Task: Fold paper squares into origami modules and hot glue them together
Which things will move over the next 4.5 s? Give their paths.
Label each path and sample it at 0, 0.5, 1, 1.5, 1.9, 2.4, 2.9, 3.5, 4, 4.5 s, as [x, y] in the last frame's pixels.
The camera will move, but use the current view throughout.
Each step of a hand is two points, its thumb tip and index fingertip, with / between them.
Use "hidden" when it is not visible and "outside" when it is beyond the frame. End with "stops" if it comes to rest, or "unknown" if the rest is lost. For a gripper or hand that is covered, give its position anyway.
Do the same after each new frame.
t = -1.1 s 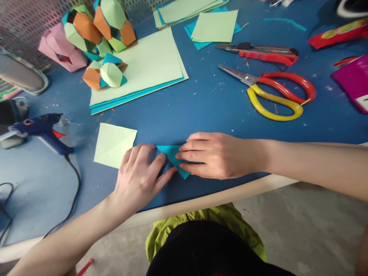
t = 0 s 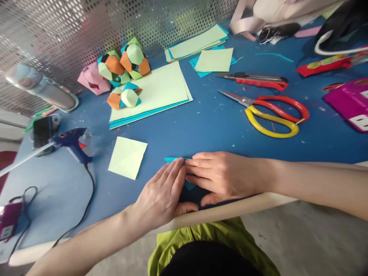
blue origami paper square: [186, 169] [184, 169] [192, 169] [191, 169] [191, 169] [193, 170] [190, 170] [190, 170] [177, 152] [176, 145]
left hand: [197, 210]/[185, 169] [175, 177]/[175, 158] [193, 199]/[188, 175] [199, 220]/[195, 179] [198, 218]/[194, 179] [200, 210]/[195, 172] [188, 194]/[178, 163] [175, 177]/[174, 157] [172, 190]/[181, 181] [186, 199]/[189, 182]
right hand: [198, 207]/[187, 177] [199, 204]/[187, 179] [212, 199]/[201, 177] [207, 181]/[196, 165] [212, 200]/[195, 163] [213, 186]/[207, 163] [214, 190]/[210, 168] [213, 168]/[210, 162] [200, 144]/[196, 147] [198, 136]/[192, 139]

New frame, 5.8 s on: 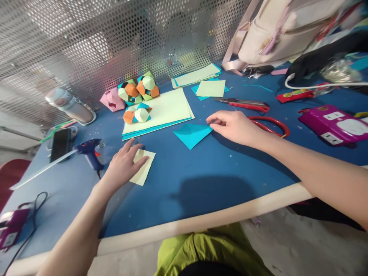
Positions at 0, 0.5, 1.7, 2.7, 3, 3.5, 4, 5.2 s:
blue origami paper square: [192, 135] [178, 159] [175, 170] [170, 176] [169, 175] [177, 171] [178, 167] [173, 166]
left hand: [147, 156]/[144, 146] [163, 163]/[159, 147] [168, 164]/[172, 155] [159, 163]/[167, 154] [159, 162]/[166, 155] [169, 162]/[171, 155] [175, 165]/[176, 156] [173, 162]/[170, 160]
right hand: [212, 126]/[205, 124] [192, 139]/[185, 140] [182, 163]/[175, 147] [182, 179]/[173, 173] [182, 180]/[173, 173] [181, 155]/[191, 164] [183, 155]/[194, 160] [184, 143]/[185, 148]

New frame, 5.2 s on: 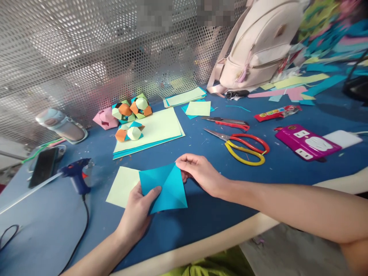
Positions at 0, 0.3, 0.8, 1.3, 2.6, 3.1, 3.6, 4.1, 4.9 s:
blue origami paper square: [164, 188] [167, 179] [177, 166] [177, 168] [172, 193] [174, 199] [171, 195] stops
left hand: [164, 184]/[162, 180] [148, 177]/[151, 171] [153, 188]/[160, 177] [138, 175]/[144, 163] [171, 188]/[169, 174] [173, 195]/[171, 186] [171, 193]/[168, 178] [170, 191]/[167, 182] [170, 191]/[167, 183]
right hand: [174, 164]/[176, 168] [173, 170]/[182, 173] [181, 157]/[183, 156] [181, 155]/[182, 157] [173, 179]/[182, 182] [170, 183]/[172, 179] [171, 181]/[177, 177] [172, 179]/[179, 181] [172, 178]/[180, 181]

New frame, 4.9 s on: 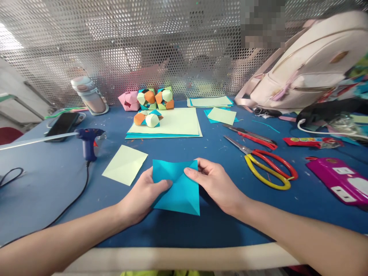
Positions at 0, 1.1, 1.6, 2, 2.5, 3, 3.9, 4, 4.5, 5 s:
blue origami paper square: [176, 186] [184, 175] [187, 169] [184, 168] [184, 168] [184, 168] [184, 168] [184, 168] [186, 169] [184, 156]
left hand: [178, 182]/[175, 173] [159, 161]/[158, 169] [165, 163]/[165, 165] [177, 180]/[172, 188] [187, 193]/[178, 200] [186, 196]/[178, 200] [154, 174]/[145, 183] [155, 167]/[147, 178] [177, 161]/[164, 167] [176, 149]/[174, 151]
right hand: [185, 168]/[190, 176] [187, 168]/[187, 169] [190, 163]/[193, 155] [187, 185]/[177, 189] [185, 190]/[182, 201] [187, 199]/[185, 206] [216, 142]/[222, 162] [205, 145]/[212, 159] [200, 150]/[200, 152] [197, 149]/[201, 157]

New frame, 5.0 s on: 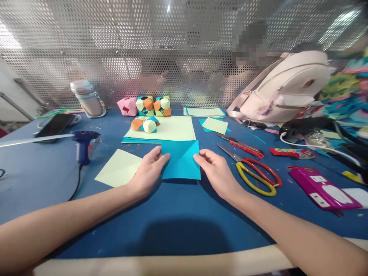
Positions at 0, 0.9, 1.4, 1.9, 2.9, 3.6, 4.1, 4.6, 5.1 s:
blue origami paper square: [181, 160] [179, 167] [181, 172] [184, 176] [185, 181] [182, 180] [182, 182] stops
left hand: [173, 154]/[171, 156] [179, 164]/[177, 155] [178, 162]/[177, 157] [179, 167]/[180, 170] [181, 170]/[179, 179] [182, 168]/[180, 177] [182, 165]/[181, 170] [184, 170]/[182, 172] [183, 173]/[181, 173]
right hand: [193, 154]/[196, 163] [189, 160]/[188, 168] [188, 161]/[183, 164] [190, 163]/[184, 165] [186, 169]/[185, 173] [189, 170]/[189, 173] [188, 171]/[188, 175] stops

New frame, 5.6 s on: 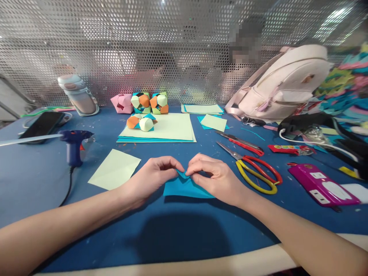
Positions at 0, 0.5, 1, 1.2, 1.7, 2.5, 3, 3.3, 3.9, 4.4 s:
blue origami paper square: [184, 186] [184, 188] [183, 190] [182, 188] [183, 186] [184, 186] [185, 187] [185, 189] [187, 199] [186, 195]
left hand: [179, 174]/[183, 174] [179, 174]/[183, 175] [182, 178]/[181, 175] [180, 177]/[180, 173] [179, 174]/[181, 171] [181, 175]/[182, 171] [183, 170]/[189, 175] [183, 174]/[188, 177] [183, 184]/[184, 188] [183, 182]/[183, 186]
right hand: [194, 174]/[186, 180] [193, 179]/[185, 184] [194, 180]/[183, 183] [191, 178]/[183, 175] [194, 175]/[184, 168] [190, 173]/[187, 180] [191, 172]/[186, 179] [190, 174]/[185, 179] [189, 181]/[185, 187] [191, 180]/[190, 187]

